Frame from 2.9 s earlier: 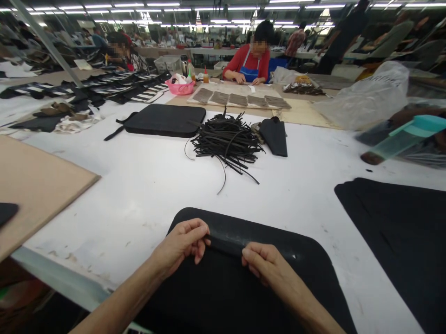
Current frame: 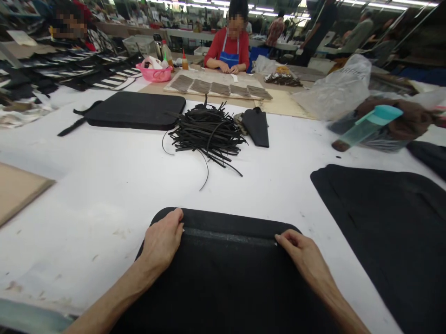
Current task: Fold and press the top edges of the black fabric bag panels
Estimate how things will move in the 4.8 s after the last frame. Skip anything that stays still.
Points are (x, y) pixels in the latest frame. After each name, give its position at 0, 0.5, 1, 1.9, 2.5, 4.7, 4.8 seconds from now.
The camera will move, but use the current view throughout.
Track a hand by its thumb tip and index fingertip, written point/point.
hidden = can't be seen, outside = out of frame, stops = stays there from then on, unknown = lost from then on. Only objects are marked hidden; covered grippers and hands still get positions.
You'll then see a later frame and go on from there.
black fabric panel with slit: (226, 283) (227, 280) (227, 280) (225, 282) (223, 279) (222, 306) (223, 301)
left hand: (179, 223)/(182, 224) (179, 243)/(203, 228) (181, 244)/(204, 229) (204, 248)/(222, 232) (204, 243)/(225, 232) unknown
right hand: (277, 234)/(284, 249) (280, 236)/(285, 249) (279, 237)/(286, 250) (241, 248)/(231, 234) (255, 253)/(246, 235) (258, 222)/(251, 219) (260, 219)/(253, 217)

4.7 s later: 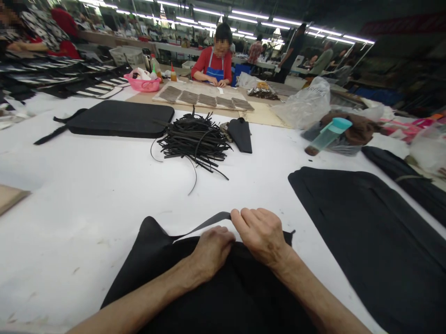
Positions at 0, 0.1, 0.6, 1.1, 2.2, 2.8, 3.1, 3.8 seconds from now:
black fabric panel with slit: (209, 292) (211, 293) (212, 284) (211, 283) (213, 282) (214, 284) (212, 287) (212, 286)
right hand: (240, 216)/(234, 215) (241, 213)/(236, 213) (256, 213)/(248, 206) (255, 243)/(249, 249) (217, 244)/(212, 245) (217, 254)/(208, 246) (228, 256)/(219, 248) (276, 263)/(263, 252)

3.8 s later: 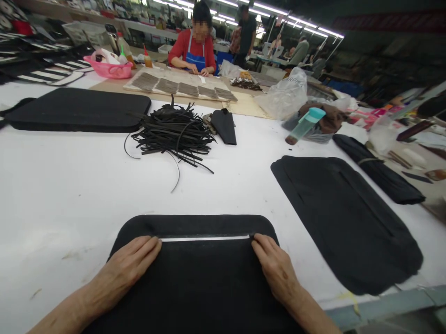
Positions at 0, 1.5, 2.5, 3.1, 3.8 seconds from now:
black fabric panel with slit: (199, 283) (200, 282) (191, 274) (197, 275) (197, 277)
left hand: (144, 257)/(167, 247) (181, 269)/(193, 245) (156, 234)/(160, 239) (158, 231)/(162, 233) (160, 229)/(161, 234)
right hand: (261, 250)/(249, 241) (221, 251)/(209, 239) (172, 232)/(169, 235) (185, 230)/(182, 231) (228, 225)/(227, 231)

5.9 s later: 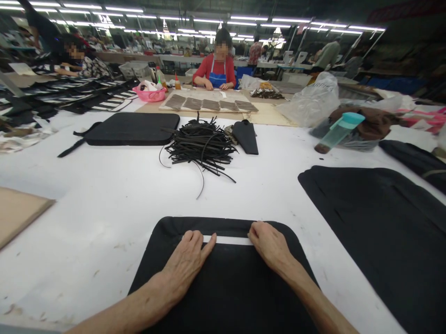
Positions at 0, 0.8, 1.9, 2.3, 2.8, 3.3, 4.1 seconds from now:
left hand: (197, 252)/(215, 235) (181, 247)/(196, 234) (220, 251)/(235, 237) (227, 248)/(243, 236) (236, 250)/(242, 244) (246, 250)/(260, 238) (225, 245)/(239, 234)
right hand: (254, 231)/(255, 240) (255, 231)/(255, 239) (255, 231)/(254, 238) (261, 239)/(258, 235) (267, 239)/(267, 241) (268, 238)/(270, 233) (271, 238)/(275, 239)

